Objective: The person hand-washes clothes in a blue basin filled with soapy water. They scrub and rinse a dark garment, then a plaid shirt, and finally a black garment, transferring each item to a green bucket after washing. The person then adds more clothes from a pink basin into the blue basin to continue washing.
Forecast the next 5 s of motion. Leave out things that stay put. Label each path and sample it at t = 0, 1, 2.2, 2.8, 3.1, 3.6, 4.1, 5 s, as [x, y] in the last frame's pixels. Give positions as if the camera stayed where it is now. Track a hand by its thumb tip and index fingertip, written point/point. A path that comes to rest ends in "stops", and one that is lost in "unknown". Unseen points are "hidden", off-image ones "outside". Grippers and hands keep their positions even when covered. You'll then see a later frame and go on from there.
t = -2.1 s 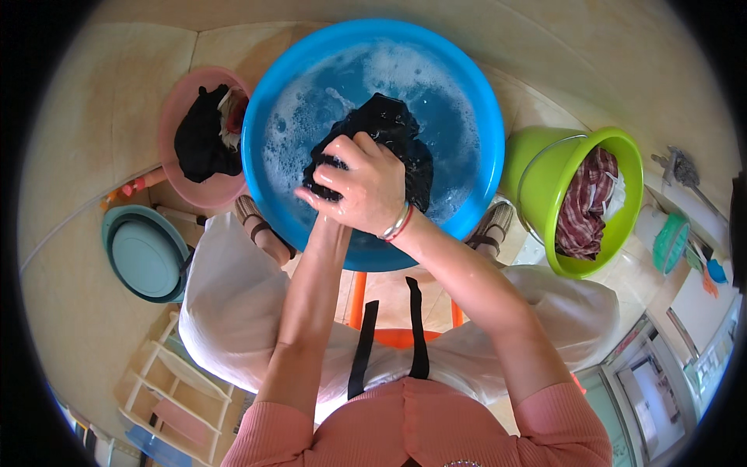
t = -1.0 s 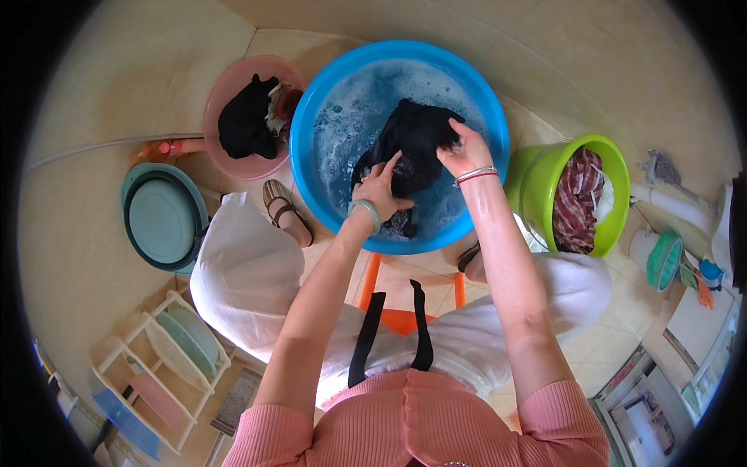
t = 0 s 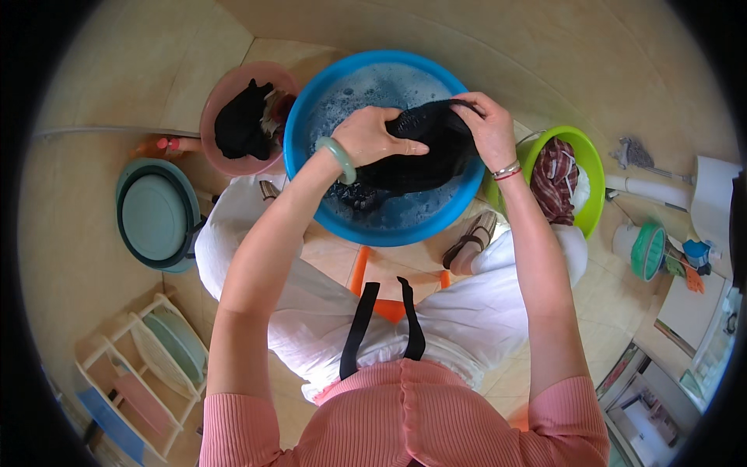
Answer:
black garment: [418, 154] [390, 143] [385, 139] [385, 147] [399, 157] [395, 152] [411, 155] [408, 154]
left hand: [421, 138]/[409, 127] [441, 193]/[426, 164] [435, 175]/[428, 165] [428, 179]/[422, 165] [447, 198]/[445, 186] [442, 188]/[435, 170] [452, 201]/[447, 182] [450, 196]/[445, 176]
right hand: [454, 106]/[456, 101] [429, 150]/[421, 142] [414, 145]/[405, 132] [425, 159]/[408, 139] [428, 162]/[416, 141] [426, 159]/[418, 139] [431, 169]/[423, 148] [429, 171]/[425, 151]

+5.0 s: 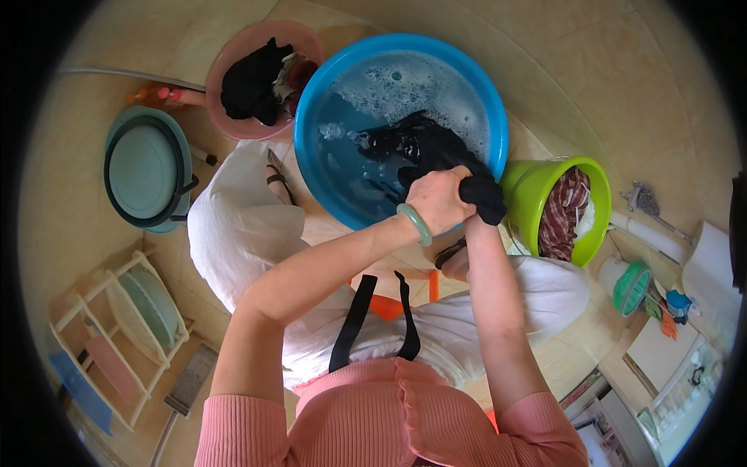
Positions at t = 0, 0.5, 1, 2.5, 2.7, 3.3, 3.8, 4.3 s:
black garment: [434, 152] [431, 153] [458, 160] [443, 140] [445, 135] [431, 150] [444, 166] [437, 145]
left hand: [471, 206]/[469, 184] [463, 204]/[463, 179] [478, 183]/[470, 166] [410, 149]/[400, 118] [418, 117]/[409, 100] [493, 194]/[500, 163] [522, 223]/[522, 181] [460, 191]/[448, 165]
right hand: [451, 174]/[450, 152] [451, 161]/[446, 145] [455, 157]/[445, 150] [488, 124]/[483, 116] [496, 130]/[503, 125] [467, 146]/[456, 148] [458, 154]/[460, 155] [435, 160]/[439, 153]

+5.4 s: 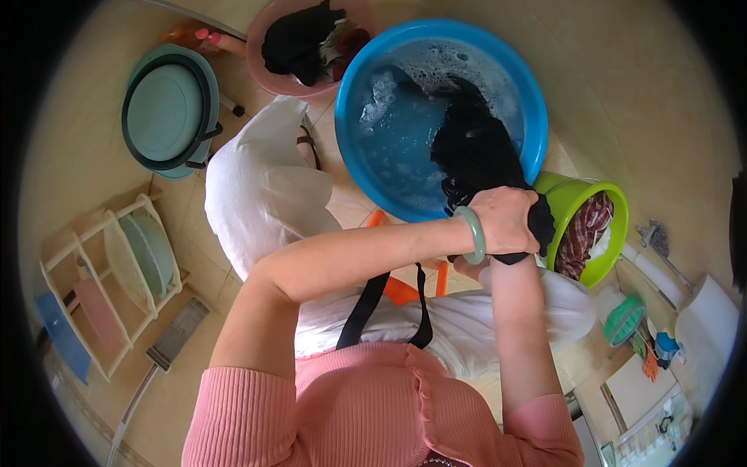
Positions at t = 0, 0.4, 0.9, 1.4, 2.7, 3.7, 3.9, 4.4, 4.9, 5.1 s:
black garment: [481, 161] [489, 146] [497, 165] [508, 162] [484, 155] [475, 117] [472, 119] [485, 148] [491, 150] [481, 143]
left hand: [533, 239]/[523, 209] [524, 203]/[506, 173] [510, 190]/[489, 162] [519, 196]/[507, 161] [446, 109]/[431, 109] [533, 130]/[533, 99] [512, 176]/[527, 144] [405, 117]/[409, 111] [462, 132]/[450, 125] [451, 134]/[438, 117]
right hand: [487, 183]/[485, 174] [481, 162]/[479, 152] [471, 159]/[469, 148] [476, 161]/[473, 148] [490, 168]/[493, 147] [528, 160]/[533, 148] [535, 134]/[525, 141] [534, 141]/[528, 124] [524, 135]/[536, 114] [512, 121]/[525, 103]

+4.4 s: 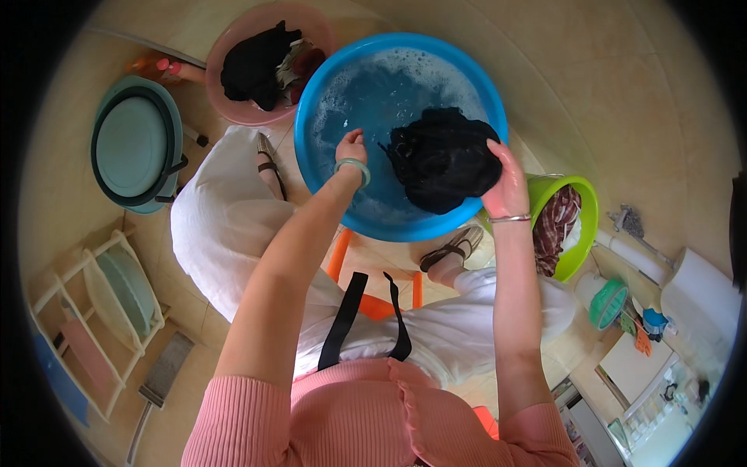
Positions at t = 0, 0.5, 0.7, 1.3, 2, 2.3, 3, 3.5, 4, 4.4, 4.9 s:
black garment: [444, 159] [451, 159] [441, 153] [414, 160] [421, 139] [431, 134] [536, 136] [506, 130] [472, 164] [542, 159] [519, 125]
left hand: [364, 135]/[368, 128] [421, 144]/[409, 137] [411, 146]/[397, 130] [378, 137]/[378, 126] [362, 98]/[369, 88] [356, 68]/[375, 64] unknown
right hand: [491, 147]/[485, 130] [482, 141]/[492, 119] [469, 128]/[481, 109] [435, 141]/[432, 120] [485, 124]/[480, 107] [519, 122]/[509, 107] unknown

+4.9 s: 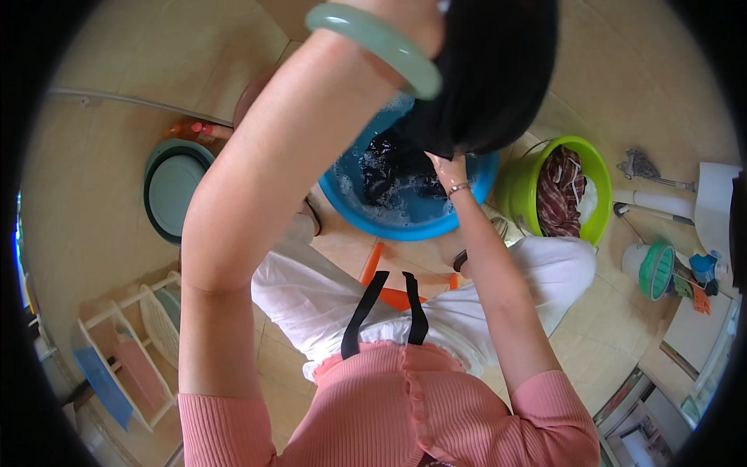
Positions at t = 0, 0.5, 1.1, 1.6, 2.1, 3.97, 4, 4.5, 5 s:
black garment: [467, 99] [450, 144] [460, 125] [434, 113] [440, 127] [440, 153] [441, 154] [433, 166] [433, 145]
left hand: outside [388, 98]/[386, 101] [424, 71]/[450, 70] [469, 129]/[461, 103] [431, 124]/[458, 131] [474, 136]/[469, 139] [474, 136]/[469, 138] [468, 149]/[450, 143] [404, 135]/[410, 142]
right hand: [432, 151]/[442, 141] [483, 149]/[493, 125] [504, 129]/[502, 89] [449, 72]/[435, 70] [485, 71]/[451, 61] [446, 68]/[435, 74] [445, 68]/[436, 75] [441, 81]/[437, 99] [471, 84]/[457, 96]

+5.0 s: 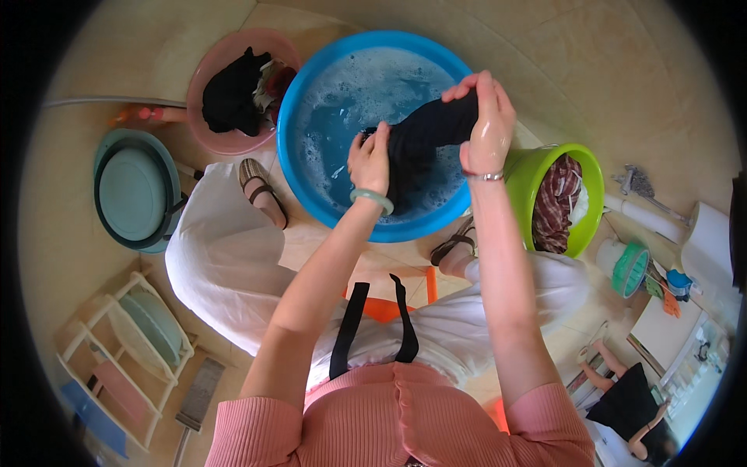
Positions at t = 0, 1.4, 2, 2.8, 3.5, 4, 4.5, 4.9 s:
black garment: [418, 142] [410, 181] [371, 223] [383, 247] [387, 251] [396, 259] [391, 265] [391, 256]
left hand: [380, 125]/[384, 130] [412, 178]/[391, 150] [403, 150]/[403, 144] [410, 167]/[412, 171] [431, 175]/[416, 165] [421, 171]/[438, 179] [421, 176]/[423, 180] [416, 177]/[406, 181]
right hand: [482, 77]/[460, 90] [412, 131]/[422, 119] [396, 175]/[416, 154] [421, 137]/[423, 141] [421, 128]/[418, 127] [473, 149]/[431, 128] [414, 141]/[405, 148] [417, 143]/[412, 145]

